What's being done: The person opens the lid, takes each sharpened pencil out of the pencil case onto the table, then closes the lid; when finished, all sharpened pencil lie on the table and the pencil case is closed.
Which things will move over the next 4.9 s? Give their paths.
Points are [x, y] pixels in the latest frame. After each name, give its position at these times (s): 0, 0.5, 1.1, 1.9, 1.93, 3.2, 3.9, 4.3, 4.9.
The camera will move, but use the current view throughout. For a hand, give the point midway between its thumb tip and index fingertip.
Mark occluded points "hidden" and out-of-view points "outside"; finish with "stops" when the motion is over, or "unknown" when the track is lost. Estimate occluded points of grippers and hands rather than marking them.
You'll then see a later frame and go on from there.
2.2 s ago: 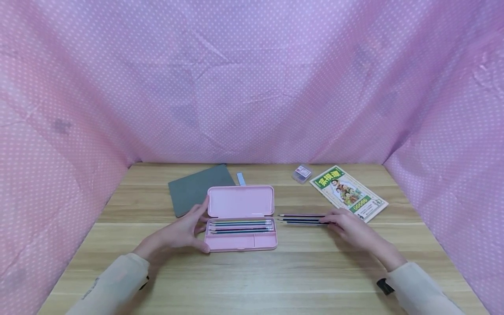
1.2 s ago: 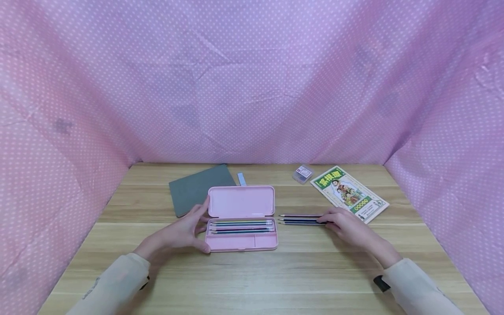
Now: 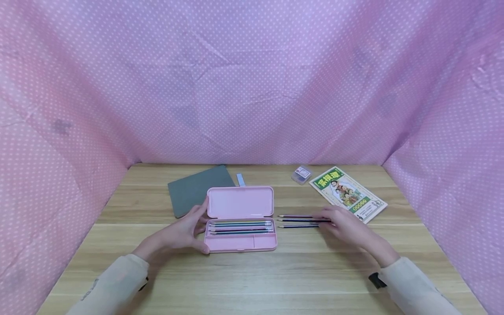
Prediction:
right hand: [315, 222] [281, 221] [257, 227] [251, 229] stops

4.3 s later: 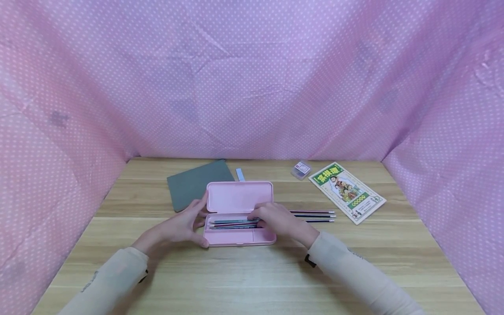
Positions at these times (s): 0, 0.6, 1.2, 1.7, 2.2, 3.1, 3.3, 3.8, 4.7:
green striped pencil: [240, 221] [241, 220] [244, 217] [257, 214] [282, 213] [307, 223] stops
right hand: [250, 224] [252, 223] [259, 220] [270, 219] [295, 218] [323, 228] stops

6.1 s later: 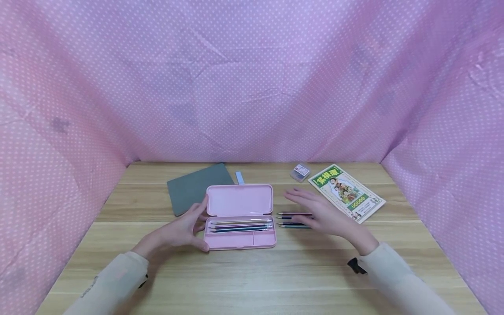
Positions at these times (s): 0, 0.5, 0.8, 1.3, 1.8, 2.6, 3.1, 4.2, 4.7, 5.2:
yellow striped pencil: [239, 221] [239, 221] [239, 221] [239, 221] [240, 223] [239, 226] [240, 227] [242, 228] [242, 226] [257, 214]
right hand: [288, 209] [263, 215] [255, 222] [251, 225] [251, 226] [249, 228] [248, 227] [250, 229] [249, 225] [268, 218]

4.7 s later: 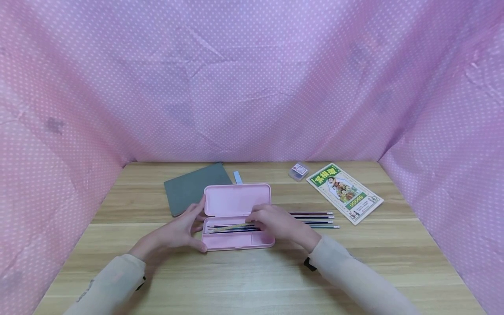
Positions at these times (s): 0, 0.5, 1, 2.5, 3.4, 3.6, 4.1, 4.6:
yellow striped pencil: [240, 227] [256, 215] [294, 216] [307, 230] stops
right hand: [248, 226] [266, 219] [302, 219] [322, 233] [322, 233] [322, 230] [317, 218] [291, 211]

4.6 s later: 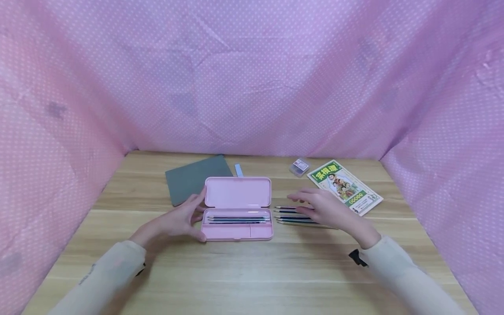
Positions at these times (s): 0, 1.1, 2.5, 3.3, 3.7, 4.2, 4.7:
blue striped pencil: [237, 222] [237, 222] [237, 221] [239, 221] [240, 220] [245, 213] [281, 212]
right hand: [290, 206] [247, 218] [245, 221] [245, 221] [246, 223] [257, 216] [293, 217]

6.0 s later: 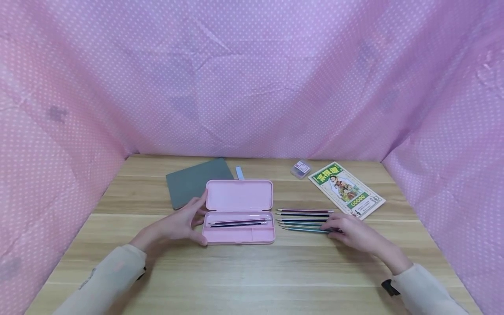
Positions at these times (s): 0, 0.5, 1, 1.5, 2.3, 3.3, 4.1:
right hand: [324, 236] [324, 234] [321, 231] [293, 219] [249, 224] stops

